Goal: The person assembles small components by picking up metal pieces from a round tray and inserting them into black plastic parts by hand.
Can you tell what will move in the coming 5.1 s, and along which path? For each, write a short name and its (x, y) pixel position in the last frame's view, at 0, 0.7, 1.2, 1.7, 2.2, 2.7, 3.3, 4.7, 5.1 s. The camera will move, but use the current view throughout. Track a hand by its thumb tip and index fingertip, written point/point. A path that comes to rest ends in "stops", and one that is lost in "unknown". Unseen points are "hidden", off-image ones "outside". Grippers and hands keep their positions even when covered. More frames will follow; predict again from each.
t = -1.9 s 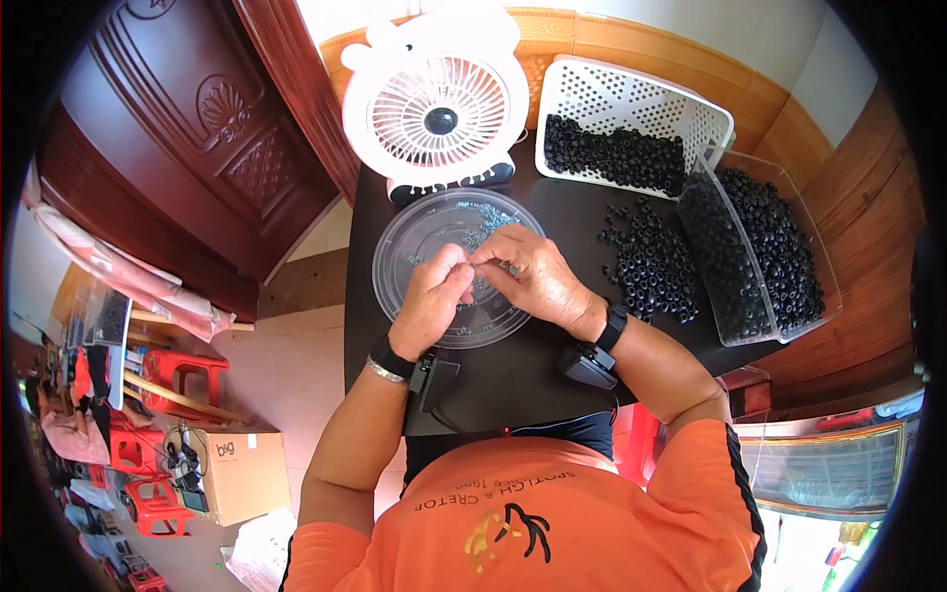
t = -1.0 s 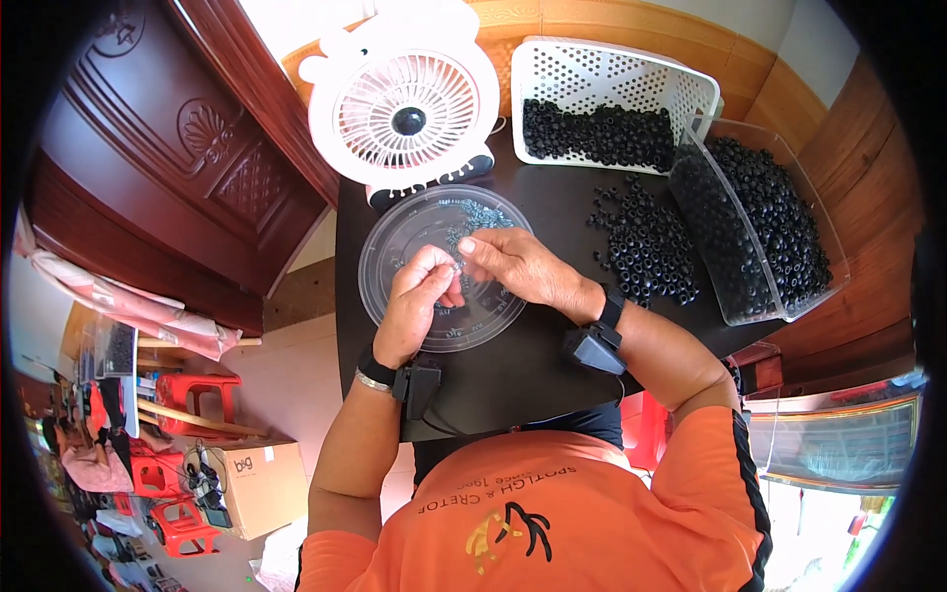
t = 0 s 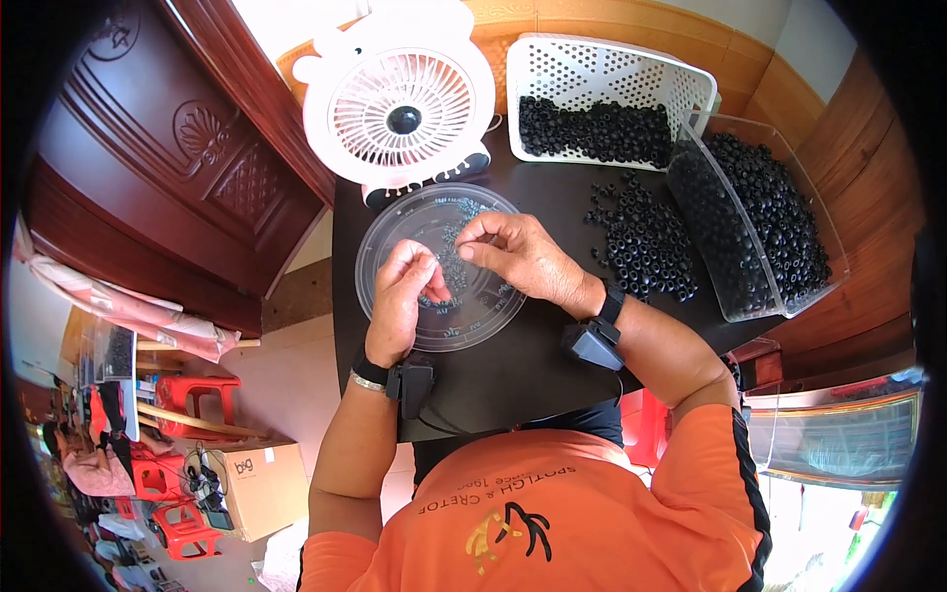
black plastic housing: hidden hidden hidden hidden hidden (466, 253) (457, 267) (410, 242) (458, 268)
left hand: (429, 257)/(434, 267) (407, 248)/(417, 266) (404, 236)/(415, 253) (412, 243)/(423, 258) (422, 246)/(430, 261) (447, 255)/(464, 258) (441, 261)/(460, 254) (400, 242)/(417, 247) (453, 269)/(461, 267)
right hand: (464, 253)/(463, 247) (597, 172)/(620, 108) (766, 309)/(827, 117) (615, 143)/(615, 129) (610, 184)/(609, 176) (473, 267)/(459, 238) (464, 283)/(454, 253) (460, 280)/(460, 275) (469, 251)/(467, 251)

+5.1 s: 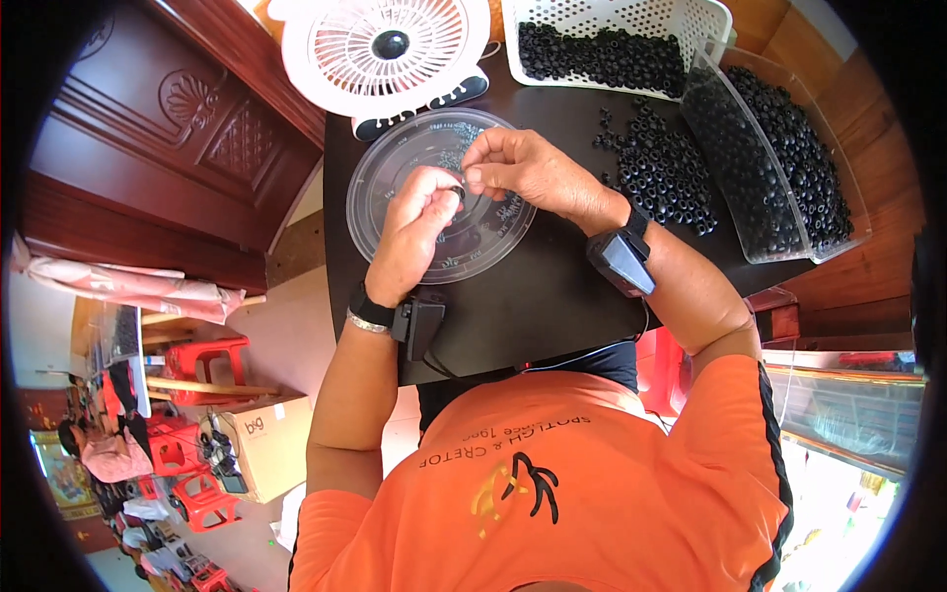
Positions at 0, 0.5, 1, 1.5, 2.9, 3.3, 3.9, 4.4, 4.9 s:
black plastic housing: (457, 192) (474, 207) (467, 201) (468, 204) (442, 183) (436, 183) (457, 194) (448, 197) (433, 183)
small metal piece: (462, 179) hidden hidden hidden (462, 169) (454, 174) hidden hidden (433, 183)
left hand: (451, 193)/(461, 192) (472, 210)/(475, 208) (463, 200)/(471, 202) (466, 206)/(468, 204) (434, 182)/(444, 186) (424, 178)/(442, 191) (446, 187)/(459, 197) (434, 187)/(456, 198) (416, 180)/(438, 188)
right hand: (468, 173)/(467, 174) (465, 187)/(464, 186) (458, 173)/(478, 200) (460, 175)/(478, 200) (466, 172)/(468, 173) (462, 181)/(457, 175) (461, 191)/(473, 192) (456, 178)/(471, 182) (597, 105)/(605, 101)

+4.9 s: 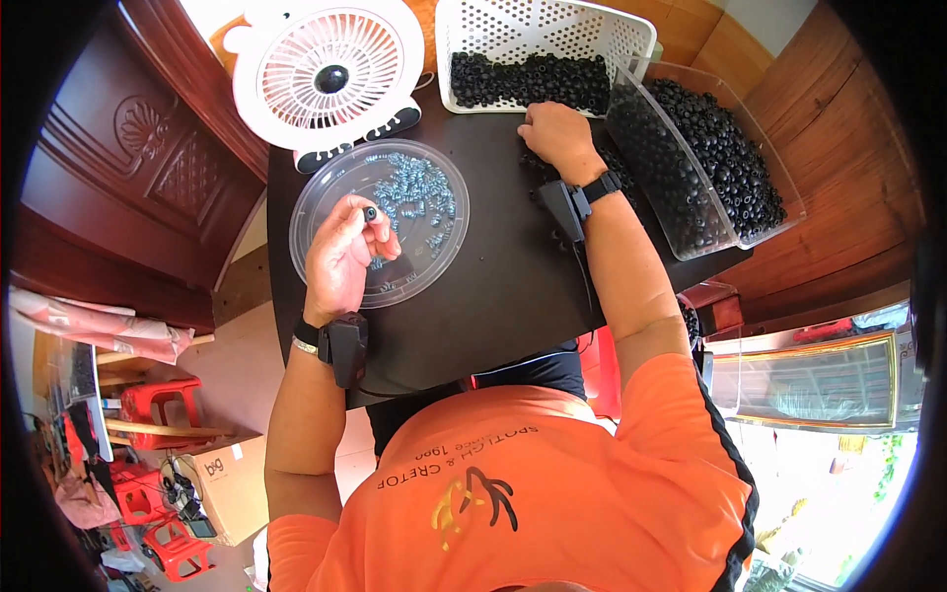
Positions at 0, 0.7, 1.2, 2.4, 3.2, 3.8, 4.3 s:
small black plastic ring: hidden (472, 129) hidden (401, 192) (397, 195) (397, 198) (392, 208)
right hand: (525, 128)/(533, 125) (475, 122)/(471, 128) (400, 198)/(398, 206) (405, 195)/(396, 193) (407, 195)/(391, 190) (405, 196)/(389, 197) (400, 205)/(385, 206)

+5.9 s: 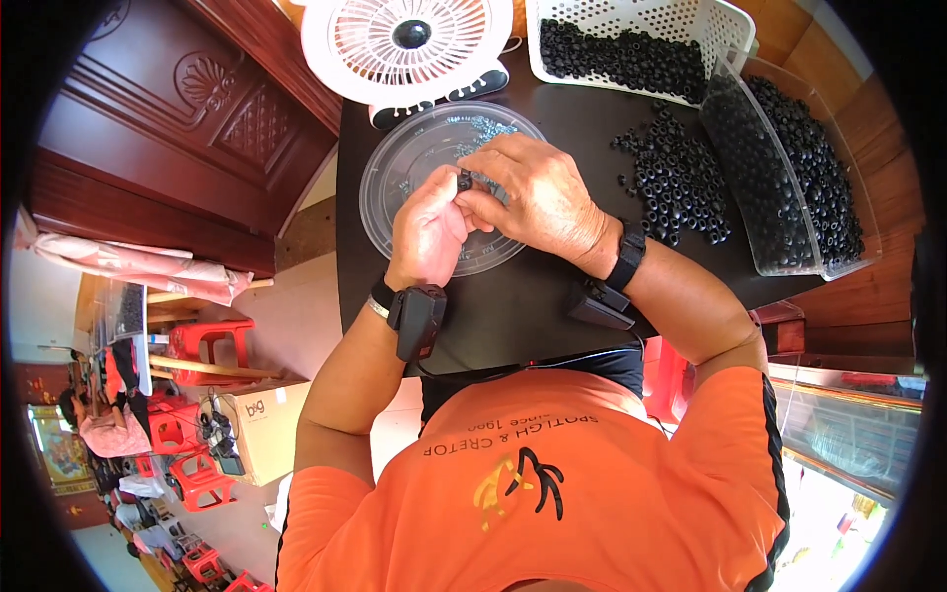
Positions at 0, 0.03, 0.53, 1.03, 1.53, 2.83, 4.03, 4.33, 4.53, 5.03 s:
black plastic housing: hidden hidden hidden hidden hidden hidden (478, 181) (480, 178) (477, 180) (405, 149)
left hand: (444, 170)/(476, 176) (444, 170)/(477, 177) (443, 175)/(468, 182) (433, 170)/(465, 179) (444, 169)/(468, 182) (436, 168)/(457, 179) (464, 176)/(487, 176) (466, 175)/(488, 176) (462, 173)/(483, 178) (391, 153)/(413, 151)
right hand: (472, 197)/(472, 164) (471, 197)/(473, 165) (471, 201)/(480, 186) (574, 78)/(585, 61) (644, 100)/(643, 90) (622, 144)/(616, 130) (490, 195)/(481, 167) (491, 193)/(486, 167) (487, 191)/(482, 167) (474, 248)/(461, 248)

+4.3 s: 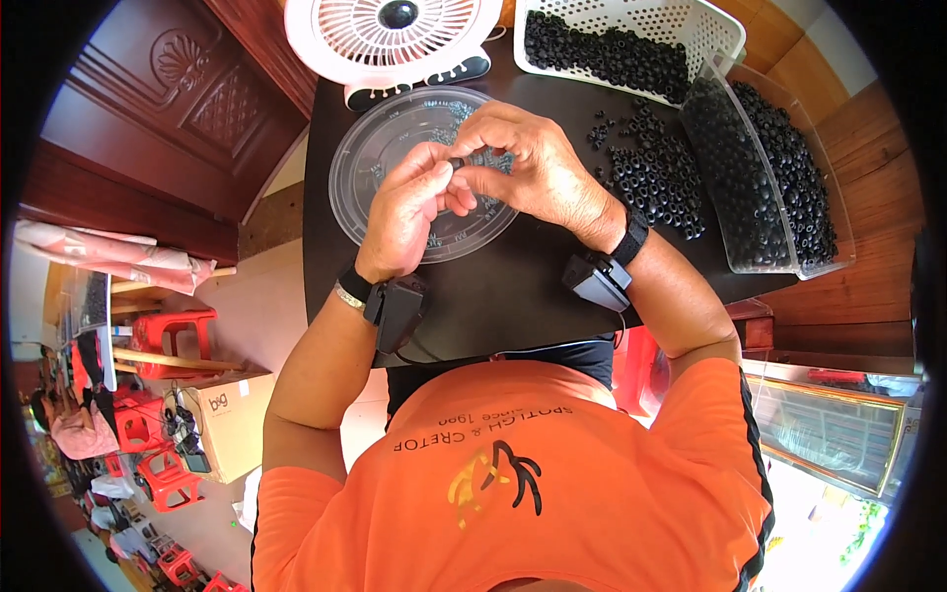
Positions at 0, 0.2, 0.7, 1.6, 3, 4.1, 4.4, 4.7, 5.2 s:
black plastic housing: (456, 163) (452, 164) (380, 130) (427, 155) (436, 155) (445, 164) (440, 158) (413, 148) (420, 150)
small metal piece: hidden hidden hidden (447, 158) (450, 160) (450, 162) (432, 155) (414, 148) (421, 151)
left hand: (442, 159)/(464, 161) (438, 157)/(458, 163) (365, 134)/(388, 133) (410, 153)/(434, 159) (419, 153)/(445, 157) (437, 164)/(454, 163) (423, 156)/(448, 157) (397, 148)/(423, 152) (407, 150)/(428, 155)
right hand: (466, 179)/(463, 151) (462, 176)/(459, 152) (444, 235)/(431, 234) (456, 158)/(451, 161) (463, 165)/(460, 158) (460, 165)/(462, 155) (460, 170)/(453, 155) (545, 100)/(545, 94) (592, 136)/(597, 128)

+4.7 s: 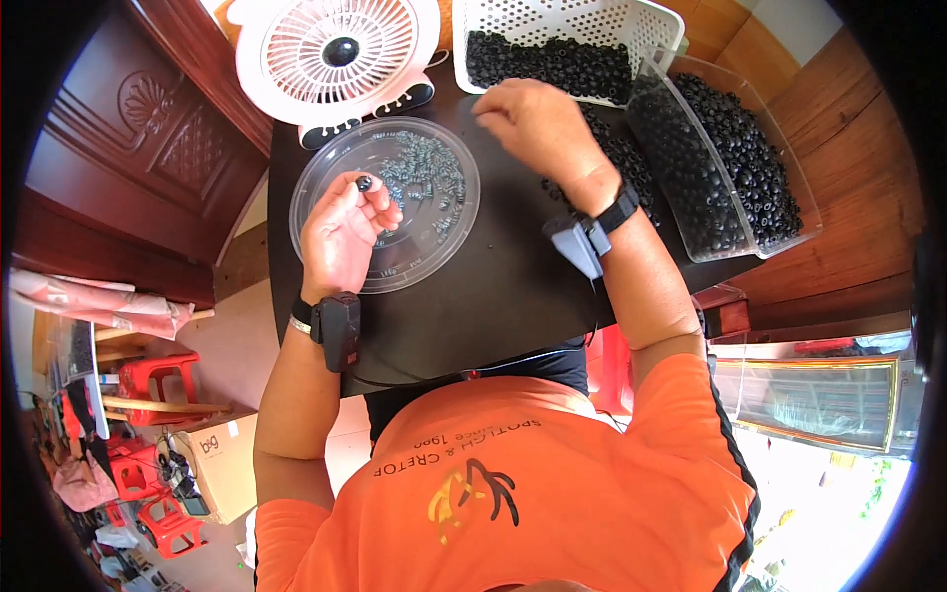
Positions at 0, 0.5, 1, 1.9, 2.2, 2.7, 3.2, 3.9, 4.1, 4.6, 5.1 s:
black plastic housing: (363, 184) (369, 185) (377, 189) (393, 196) (393, 197) (382, 192) (406, 202) (408, 206) (413, 210) (398, 198) (399, 200)
small metal piece: (364, 184) (370, 185) (378, 189) (394, 196) (394, 197) (383, 192) hidden hidden hidden hidden hidden
small black plastic ring: hidden hidden (465, 136) (409, 173) (407, 183) (409, 180) (403, 194) (412, 200) (414, 204) (402, 198) hidden
left hand: (348, 185)/(372, 186) (357, 186)/(377, 189) (360, 189)/(384, 191) (375, 196)/(400, 199) (373, 196)/(400, 201) (360, 191)/(392, 193) (387, 199)/(413, 197) (393, 201)/(417, 208) (395, 202)/(420, 211) (379, 195)/(404, 192) (382, 194)/(409, 196)
right hand: (487, 121)/(486, 115) (540, 149)/(544, 140) (475, 139)/(467, 135) (416, 179)/(405, 172) (413, 185)/(403, 179) (413, 183)/(408, 176) (414, 195)/(407, 187) (421, 199)/(409, 194) (420, 200)/(411, 196) (405, 217)/(410, 186) (409, 207)/(412, 189)

